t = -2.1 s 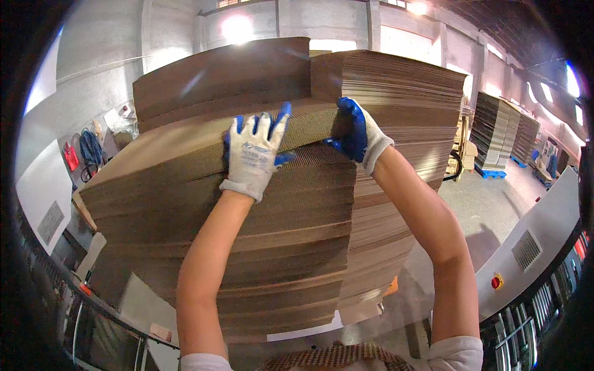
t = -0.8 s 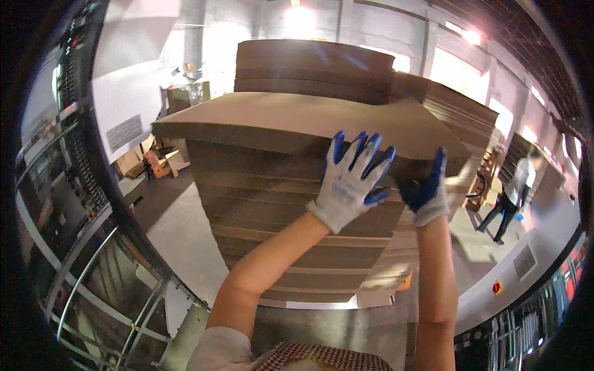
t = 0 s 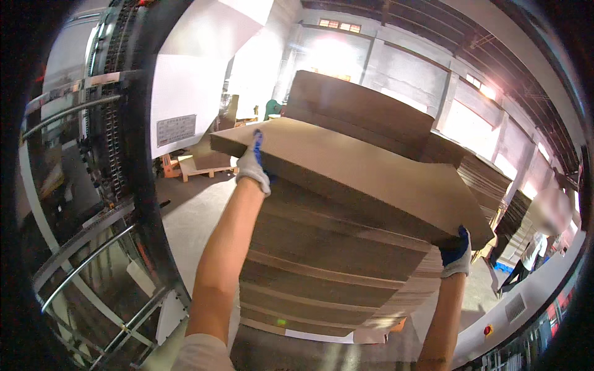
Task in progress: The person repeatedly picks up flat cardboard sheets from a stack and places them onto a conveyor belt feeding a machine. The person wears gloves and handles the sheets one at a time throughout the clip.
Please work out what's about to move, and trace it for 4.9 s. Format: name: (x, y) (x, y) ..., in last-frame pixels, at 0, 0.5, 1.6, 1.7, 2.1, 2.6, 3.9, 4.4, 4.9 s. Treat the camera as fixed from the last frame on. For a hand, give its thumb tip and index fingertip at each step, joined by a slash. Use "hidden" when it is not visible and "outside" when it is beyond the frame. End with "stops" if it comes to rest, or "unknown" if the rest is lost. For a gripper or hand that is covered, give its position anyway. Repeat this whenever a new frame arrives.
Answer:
bundle of brown cardboard sheets: (353, 176) (401, 268) hidden hidden hidden hidden hidden hidden hidden
left hand: (260, 135)/(265, 141) (218, 256)/(234, 247) unknown
right hand: (463, 225)/(456, 219) (464, 342)/(461, 337) unknown

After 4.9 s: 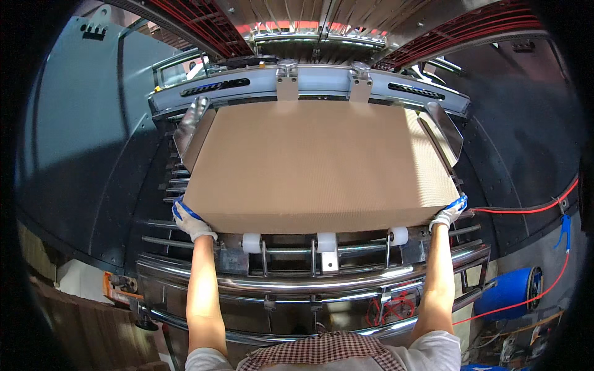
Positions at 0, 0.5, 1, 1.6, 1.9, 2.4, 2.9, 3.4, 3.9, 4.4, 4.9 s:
bundle of brown cardboard sheets: (320, 160) (311, 168) stops
left hand: (174, 203)/(176, 201) (231, 276)/(224, 265) (267, 366)/(258, 355) outside outside unknown
right hand: (463, 197)/(462, 193) (350, 309)/(339, 277) unknown

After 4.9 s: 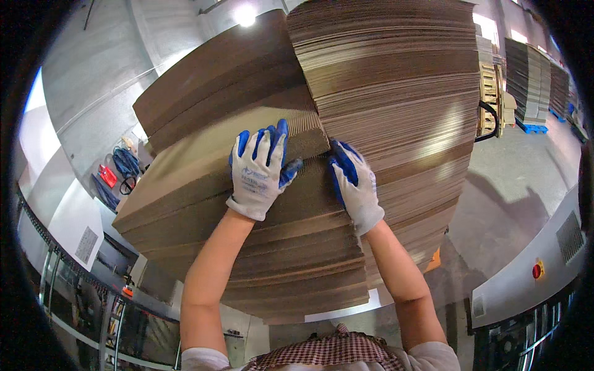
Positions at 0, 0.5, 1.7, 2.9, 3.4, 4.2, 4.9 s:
bundle of brown cardboard sheets: (218, 162) (212, 157) (179, 213) outside hidden hidden hidden
left hand: (299, 163)/(283, 123) (281, 160)/(259, 122) (111, 267)/(122, 258) outside unknown
right hand: (331, 166)/(334, 143) (325, 178)/(335, 148) (306, 266)/(325, 226) unknown

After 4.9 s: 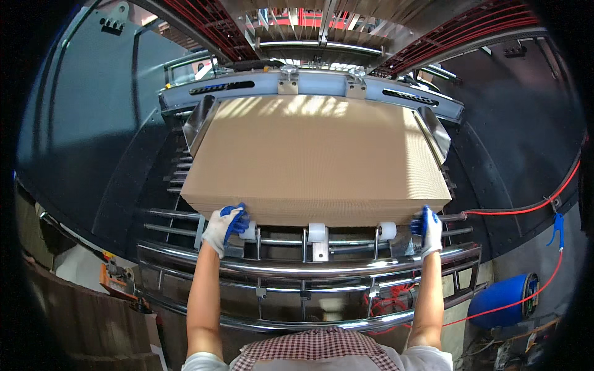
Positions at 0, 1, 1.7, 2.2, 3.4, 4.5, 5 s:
left hand: (239, 205)/(243, 208) (272, 222)/(285, 219) (270, 221)/(279, 214) (272, 222)/(276, 216) (276, 215)/(288, 210) (255, 193)/(246, 180) (309, 234)/(307, 235)
right hand: (427, 205)/(419, 211) (366, 225)/(360, 222) (367, 213)/(363, 208) (377, 215)/(368, 209) (386, 214)/(368, 206) (384, 209)/(371, 204) (382, 215)/(368, 210)

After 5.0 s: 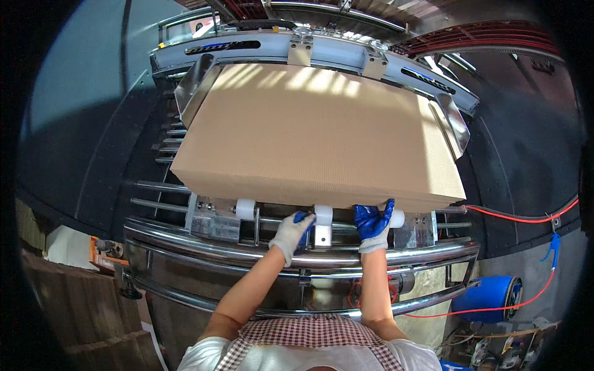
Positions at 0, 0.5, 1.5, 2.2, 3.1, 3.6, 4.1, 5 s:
bundle of brown cardboard sheets: (320, 132) (337, 139) (314, 128) (338, 138) (344, 136) (305, 136) stops
left hand: (314, 216)/(310, 216) (282, 199)/(289, 203) (289, 200)/(293, 198) (244, 180)/(248, 179) (170, 153)/(170, 155) (181, 199)/(176, 191) (261, 328)/(251, 316) (193, 347)/(193, 338)
right hand: (392, 202)/(376, 194) (380, 206)/(368, 200) (301, 96)/(309, 83) (394, 203)/(396, 198) (462, 194)/(461, 190) (451, 216)/(452, 203) (276, 302)/(269, 292) (239, 316)/(234, 312)

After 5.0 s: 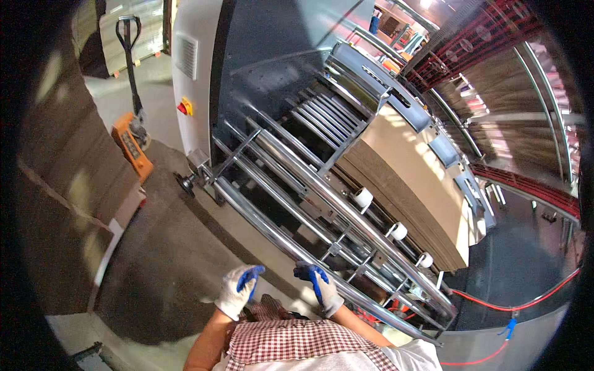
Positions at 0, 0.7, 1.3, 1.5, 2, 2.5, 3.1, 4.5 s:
left hand: (257, 277)/(256, 268) (331, 164)/(331, 158) (315, 228)/(312, 224) (284, 241)/(275, 238) (145, 273)/(140, 269) unknown
right hand: (313, 270)/(301, 266) (446, 290)/(441, 283) (427, 230)/(421, 219) (375, 220)/(368, 211) (190, 225)/(182, 225) (86, 218)/(87, 222) (61, 184)/(60, 186) unknown

